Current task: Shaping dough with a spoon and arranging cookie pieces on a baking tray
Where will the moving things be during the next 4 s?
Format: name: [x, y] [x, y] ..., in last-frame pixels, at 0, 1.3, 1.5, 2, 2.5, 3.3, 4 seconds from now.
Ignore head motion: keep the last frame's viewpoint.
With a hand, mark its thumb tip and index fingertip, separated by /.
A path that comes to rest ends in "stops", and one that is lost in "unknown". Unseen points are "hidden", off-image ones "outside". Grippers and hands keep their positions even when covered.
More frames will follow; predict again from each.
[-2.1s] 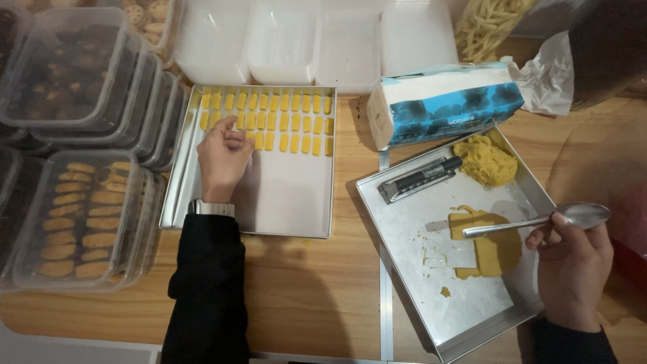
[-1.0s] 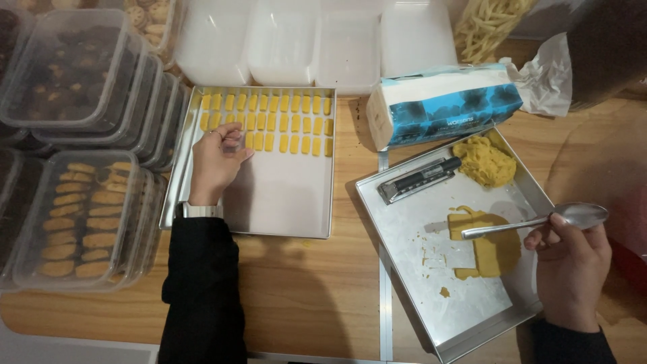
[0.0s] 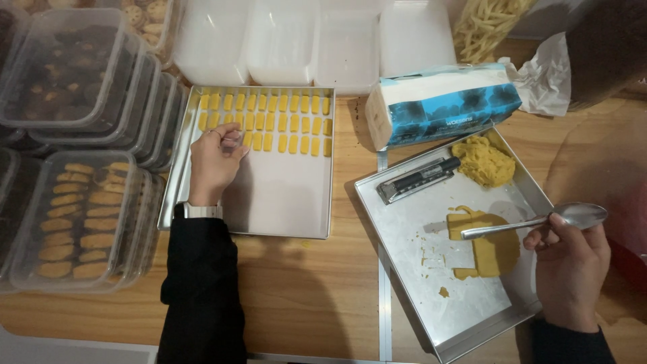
metal spoon: [540, 221] [539, 221] [539, 222] [538, 221] [539, 221] [540, 220] [570, 221]
left hand: [245, 148]/[239, 126] [223, 143]/[245, 131] [225, 140]/[245, 131] [222, 147]/[246, 133] [223, 151]/[251, 133] [222, 152]/[252, 135] [346, 158]/[350, 166]
right hand: [551, 219]/[563, 229] [552, 219]/[564, 230] [551, 219]/[561, 231] [551, 219]/[562, 231] [551, 219]/[561, 225] [552, 218]/[564, 232] [591, 209]/[571, 217]

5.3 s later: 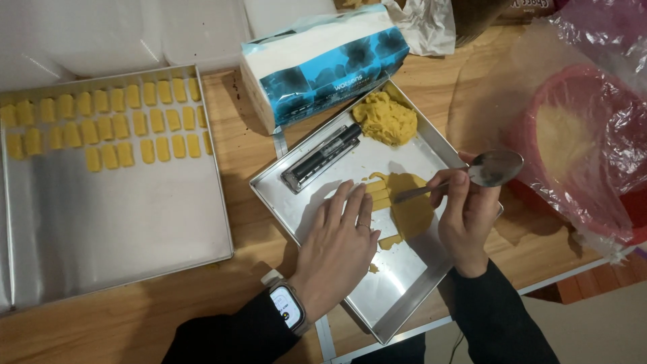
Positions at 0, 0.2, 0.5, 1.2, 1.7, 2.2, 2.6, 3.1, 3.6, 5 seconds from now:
metal spoon: [457, 180] [456, 181] [456, 181] [451, 187] [449, 188] [452, 183] [456, 181] [455, 177] [452, 175] [440, 175]
right hand: [462, 175]/[460, 166] [460, 174]/[459, 164] [459, 175]/[459, 164] [448, 181]/[457, 167] [443, 183]/[454, 162] [445, 176]/[447, 172] [457, 171]/[458, 167] [455, 167]/[456, 163] [452, 166]/[451, 164] [432, 169]/[431, 167]

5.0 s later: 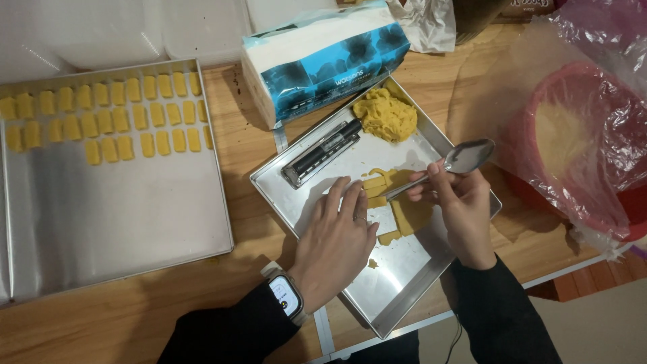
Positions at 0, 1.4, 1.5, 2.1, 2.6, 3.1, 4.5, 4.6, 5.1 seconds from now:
metal spoon: [440, 171] [434, 176] [433, 176] [428, 181] [425, 183] [427, 180] [428, 185] stops
rectangular yellow dough piece: [376, 202] [381, 214] [382, 213] [375, 215] [374, 217] [377, 217] [397, 251] [397, 251] [394, 255]
left hand: [374, 224]/[362, 199] [387, 224]/[371, 206] [388, 225]/[370, 206] [383, 220]/[370, 207] [385, 224]/[374, 205] [386, 222]/[376, 203] [401, 271]/[407, 234] [400, 271]/[408, 234] [399, 273]/[404, 240]
right hand: [432, 164]/[431, 163] [442, 166]/[436, 162] [440, 170]/[437, 160] [431, 177]/[437, 162] [434, 173]/[433, 166] [436, 169]/[436, 163] [427, 170]/[430, 173] stops

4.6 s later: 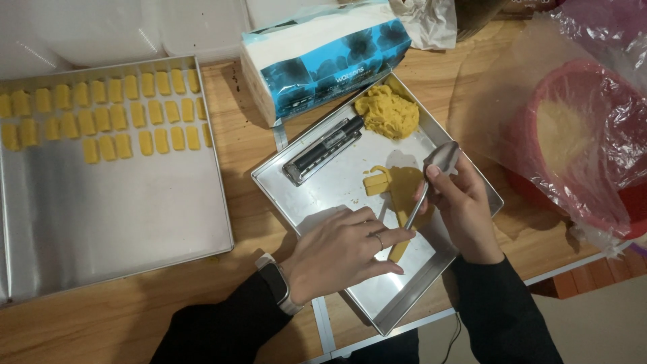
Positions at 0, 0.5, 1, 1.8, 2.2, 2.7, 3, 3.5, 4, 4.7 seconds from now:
metal spoon: [430, 183] [426, 185] [436, 181] [431, 183] [430, 183] [430, 184] [432, 183] [432, 183] [435, 181] [452, 172]
rectangular yellow dough piece: [398, 249] [395, 253] [390, 231] [375, 220] [374, 222] [373, 222] [375, 220] [377, 216] [377, 215] [392, 194]
left hand: [401, 270]/[410, 232] [401, 271]/[405, 238] [404, 256]/[396, 194] [390, 225]/[381, 200] [387, 224]/[382, 200] [391, 227]/[375, 197] [381, 213]/[374, 196] [382, 223]/[377, 205] [382, 225]/[380, 196] [368, 205]/[371, 202]
right hand: [429, 168]/[431, 172] [426, 171]/[430, 173] [444, 163]/[448, 169] [438, 174]/[444, 159] [437, 176]/[442, 157] [438, 176]/[443, 157] [441, 174]/[445, 156] [443, 174]/[447, 155] [444, 170]/[451, 155] [467, 159]/[478, 154]

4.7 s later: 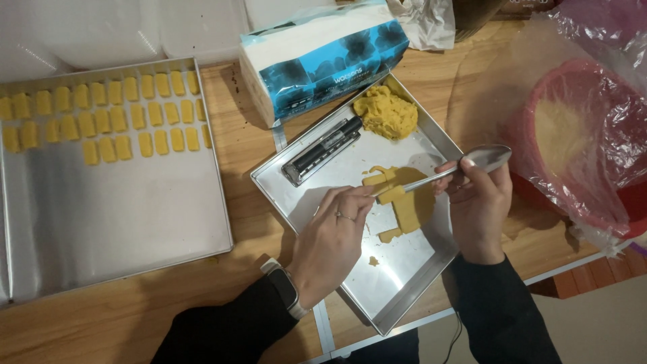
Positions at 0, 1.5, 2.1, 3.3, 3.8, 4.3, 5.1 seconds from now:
metal spoon: [451, 172] [442, 174] [448, 167] [444, 164] [444, 153] [443, 146] [446, 145]
rectangular yellow dough piece: [391, 194] [375, 201] [154, 97] [70, 157] [70, 157] [71, 157] [66, 155]
left hand: [367, 205]/[370, 202] [380, 217]/[376, 193] [182, 105]/[171, 79] [69, 138]/[65, 146] [71, 140]/[71, 138] [62, 146]/[62, 143] [66, 141]/[57, 146]
right hand: [466, 159]/[477, 154] [453, 169]/[458, 160] [459, 162]/[465, 163] [462, 155]/[449, 163] unknown

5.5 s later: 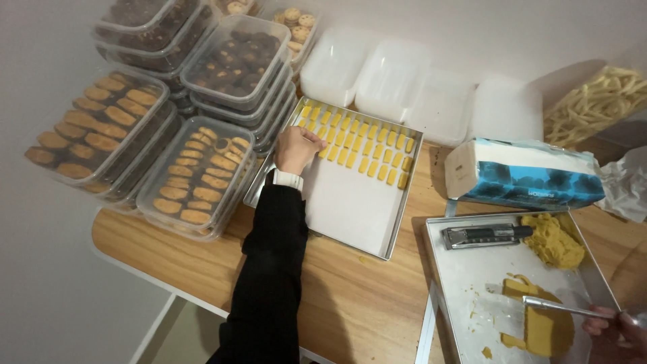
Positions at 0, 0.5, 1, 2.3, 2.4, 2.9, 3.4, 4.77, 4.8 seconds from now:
metal spoon: [586, 312] [588, 313] [613, 320] [621, 314] [617, 319] outside outside [635, 316] [635, 315]
rectangular yellow dough piece: [323, 151] [325, 150] hidden [353, 150] stops
left hand: [327, 145]/[319, 144] [325, 142]/[320, 143] [382, 112]/[379, 112] [554, 315]/[541, 292] [551, 310]/[539, 293] [534, 313]/[523, 312] [535, 317]/[513, 306] [513, 298]/[515, 283] [513, 298]/[514, 283]
right hand: [628, 317]/[602, 309] [627, 317]/[606, 316] [624, 323]/[640, 337] [587, 313]/[580, 304] [581, 314]/[571, 306] outside [628, 312]/[633, 314] [608, 306]/[614, 304] [606, 306]/[613, 304]

